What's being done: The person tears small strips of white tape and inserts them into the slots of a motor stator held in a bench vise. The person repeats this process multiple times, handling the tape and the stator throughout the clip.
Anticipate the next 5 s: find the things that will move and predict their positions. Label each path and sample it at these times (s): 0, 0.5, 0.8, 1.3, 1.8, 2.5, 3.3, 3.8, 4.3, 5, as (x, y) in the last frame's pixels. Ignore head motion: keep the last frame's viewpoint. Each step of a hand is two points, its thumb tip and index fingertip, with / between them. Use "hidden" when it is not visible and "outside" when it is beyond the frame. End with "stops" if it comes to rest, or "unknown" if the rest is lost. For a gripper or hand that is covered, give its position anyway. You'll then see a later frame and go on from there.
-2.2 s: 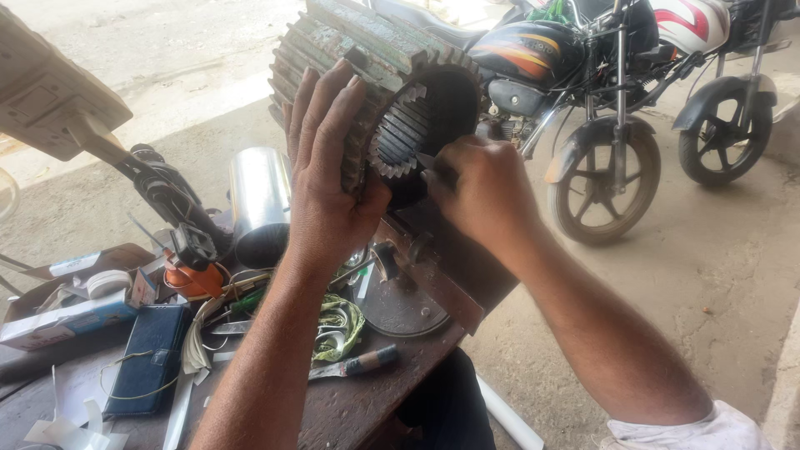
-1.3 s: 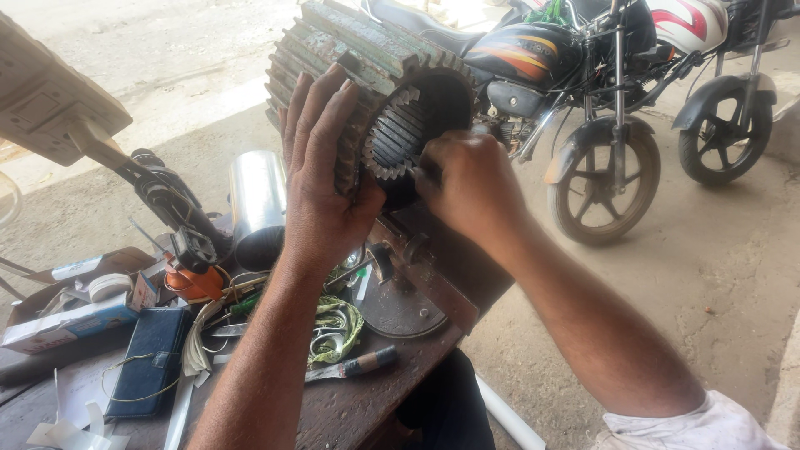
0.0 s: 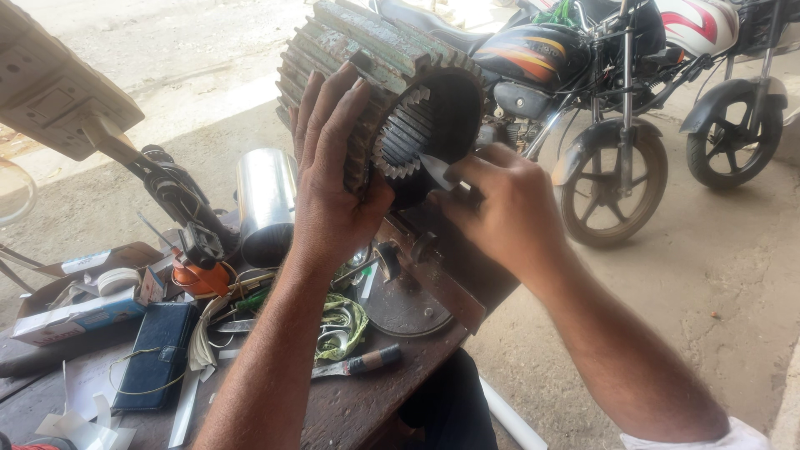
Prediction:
green finned motor stator: (380, 99) (384, 100) (383, 101) (389, 101) (387, 98) (389, 101) (387, 100) (379, 111) (400, 116) (418, 111)
rusty metal swivel vise cradle: (441, 256) (441, 256) (441, 256) (441, 256) (441, 256) (441, 256) (447, 254) (439, 238) (409, 215) (419, 216)
left hand: (362, 176)/(361, 92) (365, 177)/(360, 96) (365, 180)/(362, 94) (367, 182)/(366, 100) (367, 183)/(362, 100) (370, 183)/(365, 102) (374, 199)/(356, 114) (397, 231)/(373, 137) (455, 227)/(455, 192) (362, 301)/(333, 266)
right hand: (438, 194)/(448, 171) (423, 176)/(430, 163) (442, 176)/(452, 164) (443, 178)/(457, 166) (435, 178)/(443, 174) (438, 170)/(448, 162) (439, 166)/(443, 157) (437, 163)/(441, 151) (450, 125)/(444, 117) (463, 106)/(456, 94)

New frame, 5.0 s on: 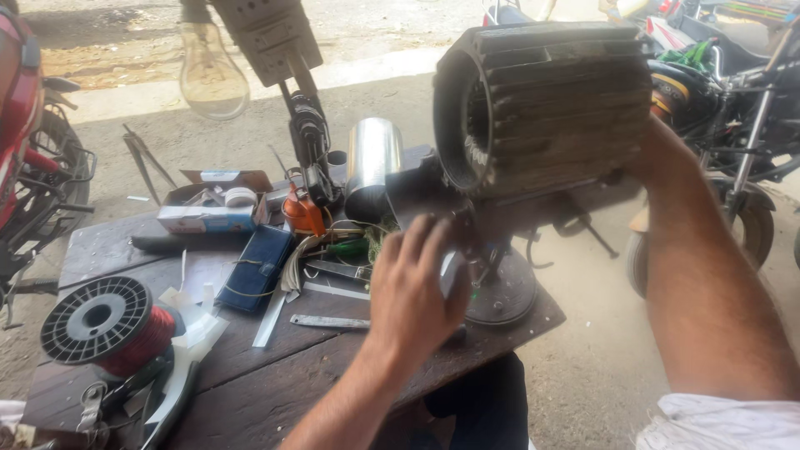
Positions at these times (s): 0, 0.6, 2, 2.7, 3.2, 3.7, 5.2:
green finned motor stator: (545, 110) (555, 111) hidden (501, 167) stops
rusty metal swivel vise cradle: (515, 210) (505, 237) (464, 165) (530, 237) stops
white tape strip: (269, 319) (269, 319) (256, 312) (361, 320) (379, 310) (358, 371) outside
left hand: (458, 264)/(442, 224) (482, 170)/(492, 156) (255, 339)/(238, 332) (323, 355)/(330, 355) (337, 360)/(346, 358) (313, 407)/(323, 410) (330, 414)/(327, 390)
right hand: (593, 115)/(588, 102) (576, 127)/(577, 115) (526, 229)/(540, 233) (436, 270)/(490, 226) (372, 294)/(406, 240) (385, 350)/(354, 329) (352, 399)/(343, 385)

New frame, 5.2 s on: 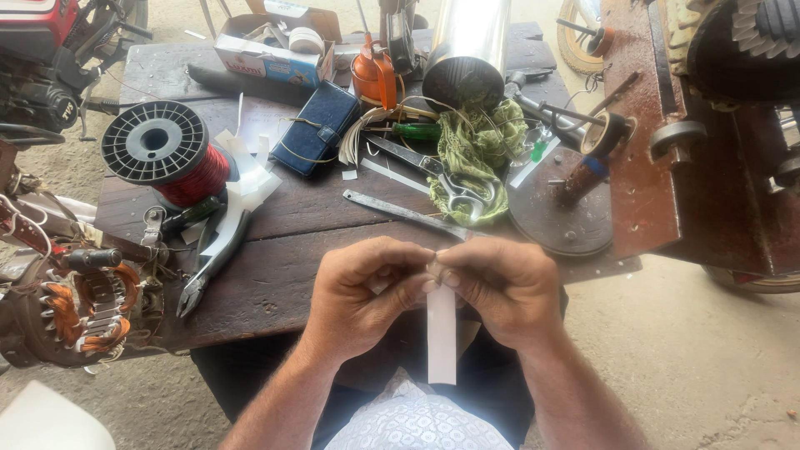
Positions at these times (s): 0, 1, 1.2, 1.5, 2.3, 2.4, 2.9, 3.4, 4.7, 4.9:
white tape strip: (441, 328) (431, 298) (439, 311) (423, 330) (400, 360) (400, 353) (426, 300) (427, 333) (419, 344) (412, 346)
left hand: (430, 284)/(432, 261) (438, 281)/(421, 294) (414, 278)/(411, 283) (422, 294)/(427, 299) (430, 304)/(418, 307) (424, 297)/(413, 294) (428, 353)/(427, 313) (406, 289)/(411, 275) (407, 302)/(407, 293) (407, 305)/(405, 296)
right hand: (451, 277)/(444, 261) (442, 276)/(448, 278) (466, 245)/(454, 238) (441, 299)/(427, 295) (439, 293)/(440, 295) (439, 279)/(437, 280) (425, 262)/(430, 232) (423, 286)/(419, 278) (417, 298)/(414, 291) (418, 303)/(414, 296)

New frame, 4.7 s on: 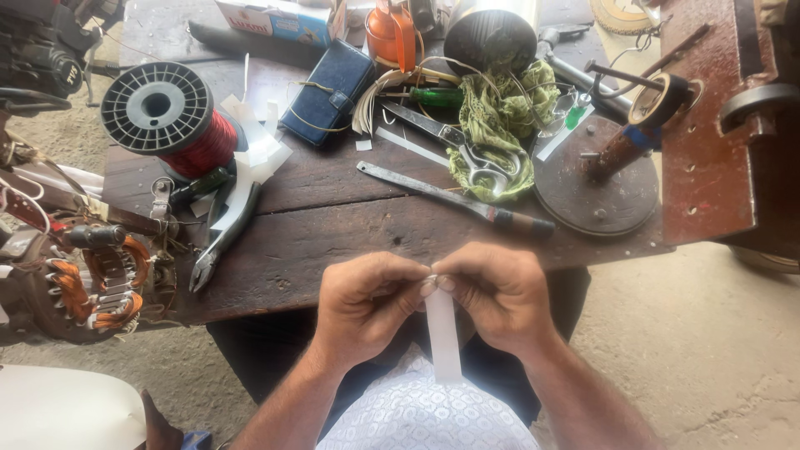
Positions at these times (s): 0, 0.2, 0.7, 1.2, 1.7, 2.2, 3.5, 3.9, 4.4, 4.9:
white tape strip: (442, 330) (436, 332) (425, 309) (406, 333) (425, 328) (421, 255) (501, 296) (767, 214) outside outside
left hand: (430, 286)/(431, 277) (430, 289)/(428, 280) (424, 282)/(412, 289) (421, 286)/(430, 291) (428, 297)/(423, 302) (419, 286)/(425, 271) (459, 304)/(462, 290) (583, 291)/(602, 185) (659, 329)/(726, 221) (663, 332)/(760, 230)
right hand: (440, 282)/(437, 274) (442, 288)/(437, 279) (439, 272)/(442, 271) (436, 295)/(428, 290) (428, 296)/(428, 284) (458, 242)/(449, 237) (476, 316)/(469, 272) (751, 230)/(756, 208) outside outside

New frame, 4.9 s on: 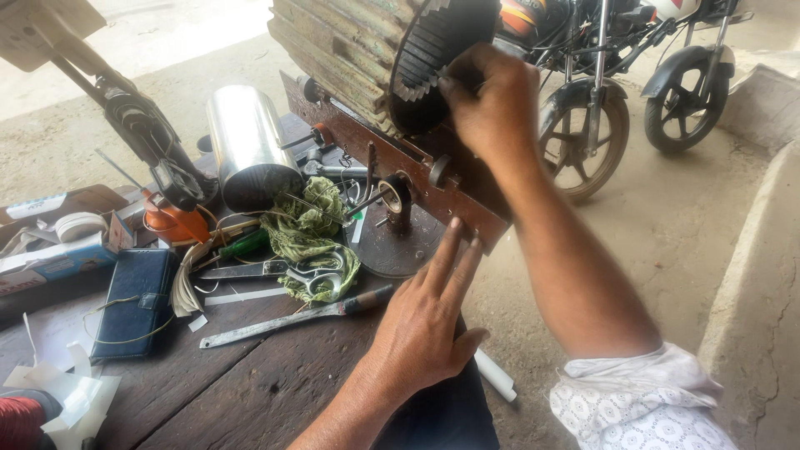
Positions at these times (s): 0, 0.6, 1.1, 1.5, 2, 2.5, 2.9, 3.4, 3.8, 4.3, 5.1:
green finned motor stator: (385, 48) (385, 48) (385, 48) (385, 48) (385, 48) (385, 48) (385, 48) (385, 48) (385, 48) (389, 47) (416, 55)
rusty metal swivel vise cradle: (431, 169) (431, 169) (431, 169) (431, 169) (431, 169) (431, 169) (431, 169) (431, 169) (431, 169) (424, 173) (414, 147)
white tape strip: (444, 75) (450, 79) (434, 75) (431, 78) (428, 80) (450, 75) (444, 70) (438, 68) (432, 66) hidden hidden
left hand: (480, 342)/(473, 239) (451, 362)/(448, 267) (391, 396)/(404, 314) (363, 415)/(370, 339) (350, 426)/(355, 360) (350, 429)/(356, 367) (350, 431)/(358, 368) (354, 431)/(362, 370) (352, 429)/(360, 370) (343, 433)/(349, 374) (285, 225)/(233, 172)
right hand: (444, 80)/(449, 74) (446, 95)/(458, 74) (442, 84)/(453, 81) (441, 79)/(451, 74) (433, 87)/(443, 77) (454, 82)/(460, 81) (449, 79)/(459, 76) (447, 74)/(454, 69) (441, 67)/(446, 66) (456, 66)/(457, 59) (461, 36)/(469, 37)

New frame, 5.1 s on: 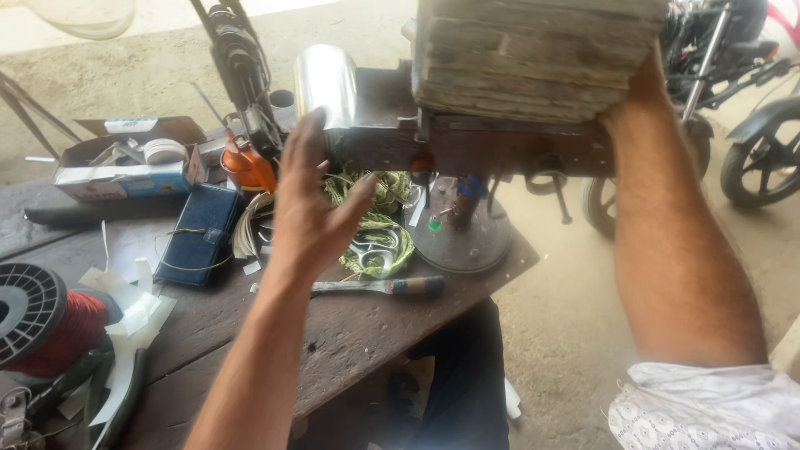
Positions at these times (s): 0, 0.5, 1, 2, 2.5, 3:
green finned motor stator: (538, 44) (560, 32) (529, 24) (521, 17) (523, 12) (542, 24)
rusty metal swivel vise cradle: (494, 140) (524, 158) (514, 158) (514, 152) (511, 148) (524, 149)
left hand: (366, 190)/(330, 128) (394, 159)/(400, 147) (426, 81)/(437, 51) (443, 51)/(430, 59) (441, 52)/(429, 61) (396, 33)/(383, 13)
right hand: (577, 35)/(583, 37) outside outside outside outside (569, 15)/(546, 30)

